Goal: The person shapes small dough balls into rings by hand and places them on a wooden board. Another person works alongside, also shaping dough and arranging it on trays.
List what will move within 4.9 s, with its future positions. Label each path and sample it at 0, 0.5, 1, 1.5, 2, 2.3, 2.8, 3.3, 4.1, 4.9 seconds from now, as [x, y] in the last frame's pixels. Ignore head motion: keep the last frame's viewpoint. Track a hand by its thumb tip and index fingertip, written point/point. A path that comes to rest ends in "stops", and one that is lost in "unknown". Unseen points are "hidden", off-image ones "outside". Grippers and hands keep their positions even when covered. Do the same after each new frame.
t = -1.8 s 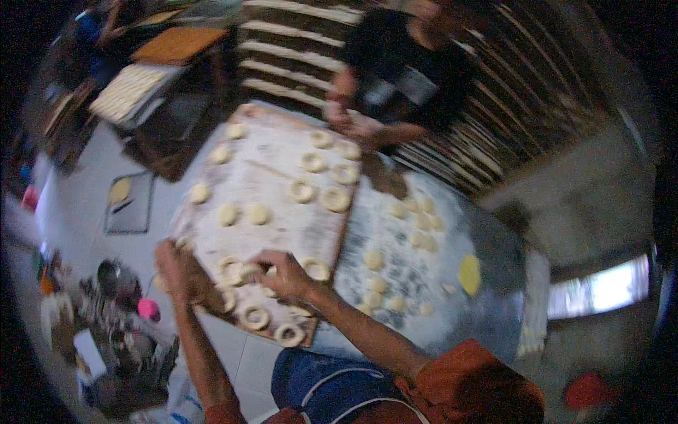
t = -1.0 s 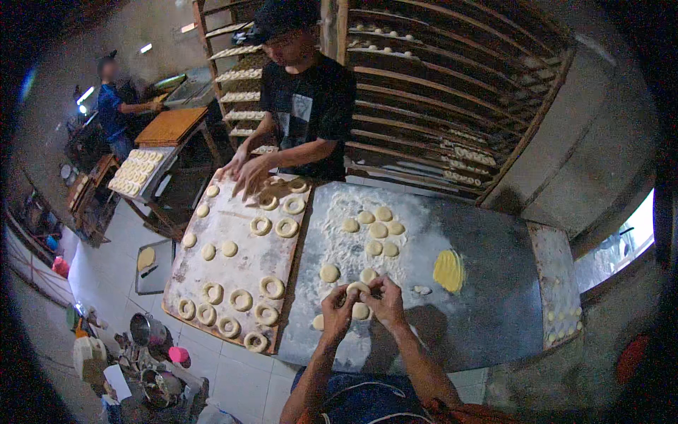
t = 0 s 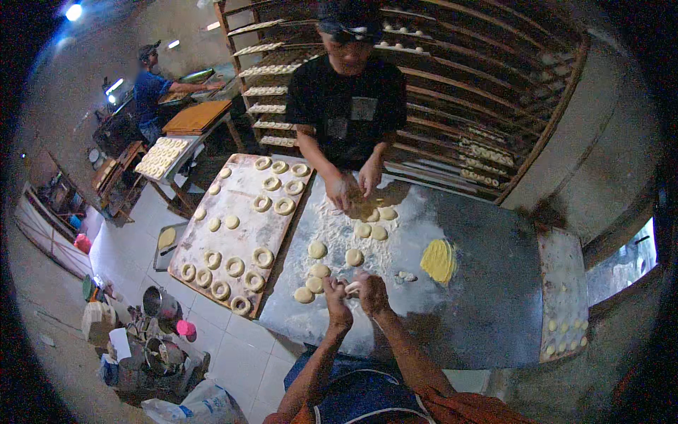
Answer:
dough piece: [353, 288] [329, 277] [266, 273] [207, 246] [205, 254] [205, 243] stops
dough piece: [315, 284] [315, 284] [315, 284] [315, 284] [315, 284] [322, 281] [337, 309] [357, 315] [345, 298] [220, 274]
left hand: [347, 283]/[346, 285] [312, 262]/[317, 272] [256, 261]/[257, 267] [194, 244]/[198, 249] [198, 248]/[197, 246] [238, 245]/[235, 236] [308, 312]/[308, 309] [356, 316]/[356, 312] [335, 293]/[334, 289] [214, 268]/[219, 273]
right hand: [359, 284]/[359, 280] [329, 274]/[331, 264] [258, 267]/[261, 267] [196, 246]/[205, 241] [318, 266]/[321, 256] [323, 289]/[324, 283] [341, 311]/[347, 305] [359, 321]/[368, 298] [346, 299]/[347, 287] [212, 272]/[223, 273]

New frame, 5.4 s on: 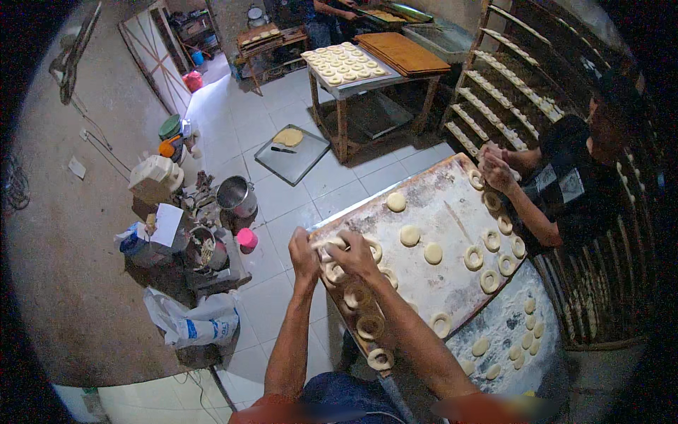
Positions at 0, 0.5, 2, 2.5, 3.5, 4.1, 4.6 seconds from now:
dough piece: hidden hidden [458, 408] [454, 409] [375, 310] [359, 224] [355, 221]
left hand: [306, 237]/[311, 245] [312, 229]/[309, 225] [463, 419]/[463, 411] [463, 404]/[455, 405] [382, 306]/[378, 308] [347, 214]/[341, 201] [402, 270]/[395, 248]
right hand: [329, 251]/[337, 242] [433, 359]/[442, 344] [475, 409]/[468, 404] [466, 408]/[455, 402] [385, 318]/[384, 310] [400, 280]/[418, 255] [462, 395]/[472, 391]

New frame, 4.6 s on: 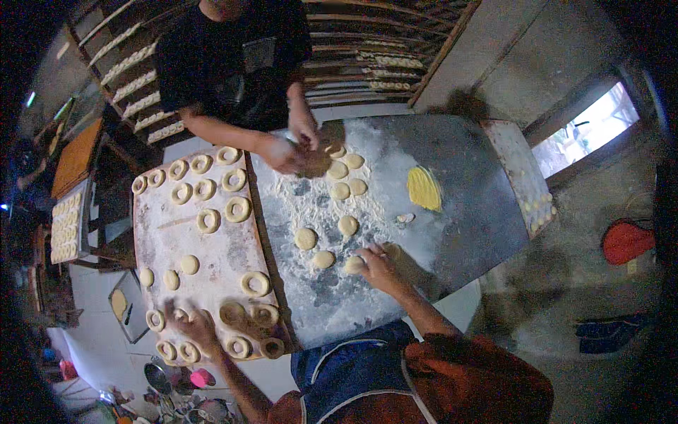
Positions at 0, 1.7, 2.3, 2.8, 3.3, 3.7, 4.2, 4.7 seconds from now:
dough piece: [355, 265] [364, 277] [307, 298] [247, 311] [205, 291] [213, 287] [219, 287] [219, 287]
dough piece: [323, 259] [323, 259] [323, 259] [323, 259] [324, 259] [325, 259] [353, 270] [391, 276]
left hand: [192, 304]/[174, 302] [357, 272]/[354, 279] [284, 300]/[294, 302] [227, 312]/[238, 313] [208, 283]/[202, 284] [216, 283]/[207, 283] [350, 270]/[347, 265] [396, 283]/[382, 273]
right hand: [360, 265]/[360, 254] [362, 268]/[361, 272] [300, 289]/[314, 293] [242, 314]/[252, 309] [282, 265]/[277, 251] [331, 258]/[334, 248] [355, 273]/[357, 248] [396, 248]/[383, 257]

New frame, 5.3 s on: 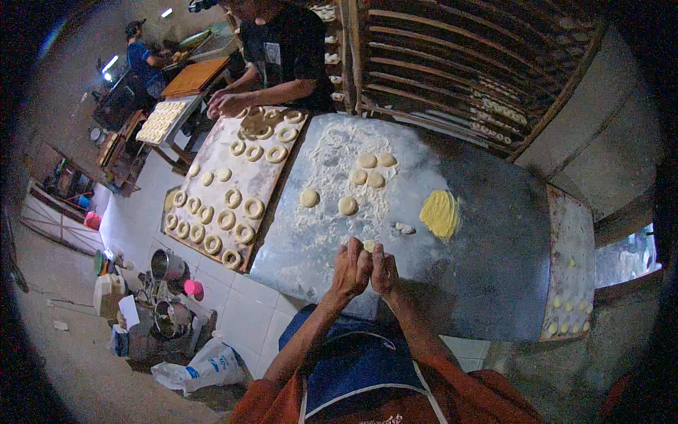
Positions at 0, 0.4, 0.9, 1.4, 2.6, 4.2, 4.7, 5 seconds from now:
dough piece: [370, 252] [349, 261] [295, 247] [216, 196] stops
dough piece: [224, 175] [224, 175] [224, 175] [224, 175] [330, 230] [335, 238] [238, 216] [189, 190]
dough piece: [208, 178] [208, 178] [208, 178] [208, 178] [297, 235] [305, 239] hidden hidden
left hand: [360, 251]/[356, 254] [330, 241]/[339, 247] [285, 229]/[289, 235] [202, 194]/[204, 198] [292, 233]/[289, 221] [321, 223]/[325, 231] [227, 207]/[231, 214] [182, 193]/[187, 197]
right hand: [365, 253]/[362, 252] [359, 251]/[358, 256] [278, 233]/[290, 241] [215, 201]/[221, 190] [336, 232]/[341, 222] [337, 244]/[338, 232] [240, 221]/[234, 204] [189, 192]/[195, 185]

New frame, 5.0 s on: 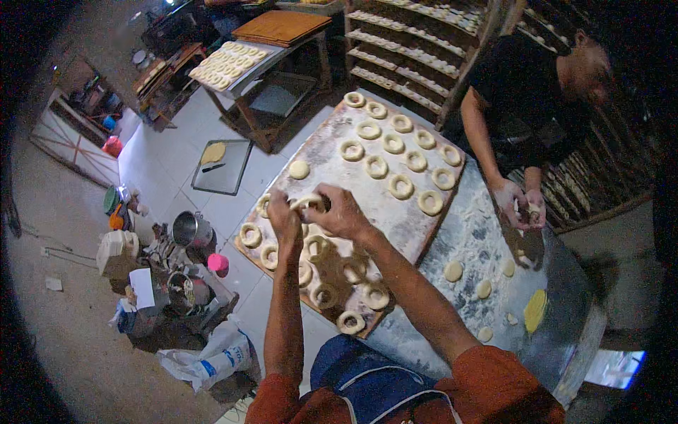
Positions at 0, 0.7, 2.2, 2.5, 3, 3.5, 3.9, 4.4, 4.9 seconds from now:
dough piece: hidden hidden [481, 347] [487, 343] [457, 316] [420, 283] [406, 228] stops
dough piece: [453, 271] [453, 271] [453, 271] [453, 271] [453, 271] [453, 271] [454, 274] [455, 278] [477, 332]
left hand: [285, 198]/[291, 206] [285, 250]/[285, 232] [478, 352]/[477, 339] [486, 338]/[481, 338] [466, 312]/[460, 316] [411, 264]/[411, 269] [401, 214]/[395, 209] [441, 271]/[438, 259] [473, 329]/[475, 320]
right hand: [310, 214]/[318, 202] [405, 280]/[406, 264] [492, 340]/[485, 331] [484, 339]/[479, 333] [471, 313]/[461, 321] [426, 279]/[417, 279] [439, 252]/[451, 241] [455, 287]/[462, 277] [474, 343]/[484, 318]

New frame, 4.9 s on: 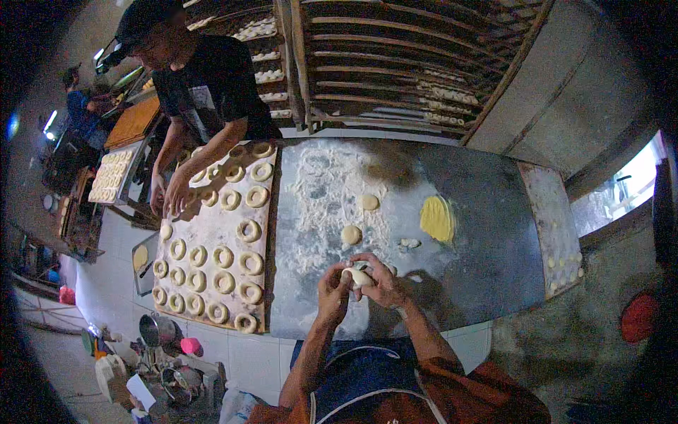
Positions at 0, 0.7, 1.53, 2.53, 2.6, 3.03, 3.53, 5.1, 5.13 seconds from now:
dough piece: [358, 277] [370, 284] [252, 254] [225, 233] [226, 228] stops
dough piece: [351, 234] [351, 234] [351, 234] [351, 234] [351, 234] [352, 243] [377, 258] [233, 256] [232, 257]
left hand: [352, 276]/[352, 267] [350, 274]/[361, 281] [229, 246]/[240, 251] [214, 232]/[214, 228] [216, 227]/[215, 223] [334, 254]/[331, 247] [367, 257]/[364, 247] [224, 249]/[230, 254] [222, 245]/[228, 251]
right hand: [362, 288]/[356, 260] [375, 270]/[372, 280] [252, 242]/[254, 252] [302, 261]/[307, 244] [331, 248]/[335, 233] [353, 245]/[359, 236] [384, 268]/[375, 243] [224, 246]/[238, 256] [221, 244]/[235, 255]

